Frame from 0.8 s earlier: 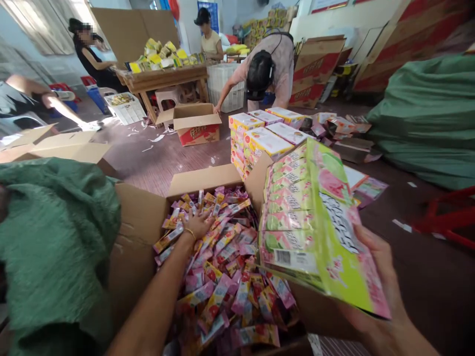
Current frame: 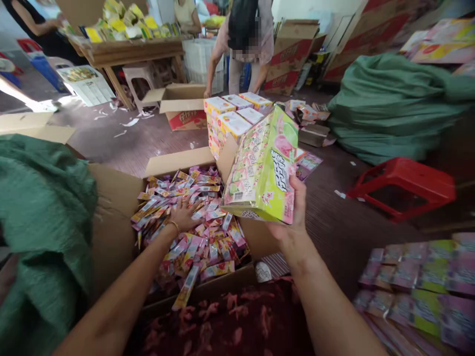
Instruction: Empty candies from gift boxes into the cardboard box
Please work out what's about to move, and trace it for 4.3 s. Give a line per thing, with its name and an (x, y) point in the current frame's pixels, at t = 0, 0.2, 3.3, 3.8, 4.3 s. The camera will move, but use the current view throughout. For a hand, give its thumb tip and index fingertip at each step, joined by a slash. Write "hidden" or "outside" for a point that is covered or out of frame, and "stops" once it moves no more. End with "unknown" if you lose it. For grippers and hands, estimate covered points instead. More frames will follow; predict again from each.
green and pink candy gift box: (263, 168) (284, 164) (201, 197) (204, 196) (175, 210)
pile of wrapped candies: (189, 225) (190, 224) (166, 283) stops
left hand: (205, 219)/(201, 201) (220, 222)/(219, 205) unknown
right hand: (293, 175)/(274, 165) (315, 177)/(289, 163) (216, 180)/(204, 185) (223, 176)/(209, 177) (164, 251)/(168, 238)

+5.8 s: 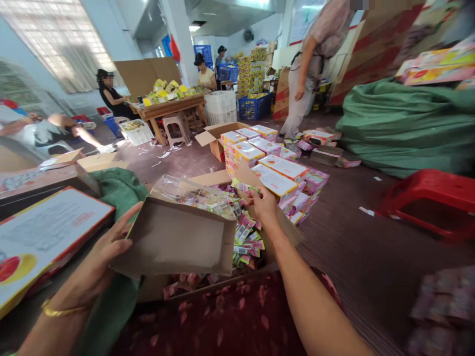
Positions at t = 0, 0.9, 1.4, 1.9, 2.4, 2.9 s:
large open cardboard box: (226, 237) (226, 237) (211, 234) (212, 236) (212, 232) (214, 229)
pile of wrapped candies: (243, 242) (243, 242) (243, 242) (243, 242) (214, 232) (212, 231)

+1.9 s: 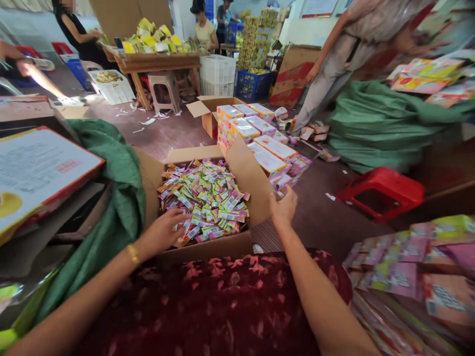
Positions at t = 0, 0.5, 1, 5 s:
large open cardboard box: (204, 201) (210, 189) (214, 184) (198, 210)
pile of wrapped candies: (204, 200) (205, 200) (202, 200) (196, 206)
left hand: (189, 224)/(195, 216) (224, 192)/(221, 181) (206, 180)/(200, 172) (163, 272)/(165, 262)
right hand: (273, 195)/(281, 187) (252, 194)/(249, 195) (253, 193)/(250, 194) (272, 233)/(253, 241)

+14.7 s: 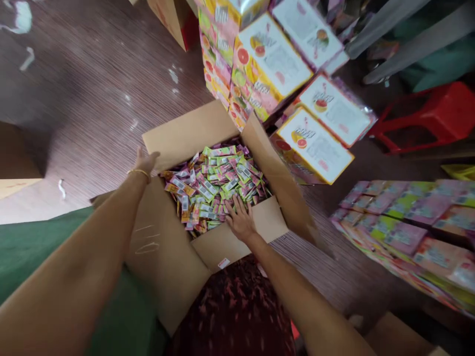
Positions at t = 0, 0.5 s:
left hand: (160, 148)/(139, 148) (157, 175)/(161, 177)

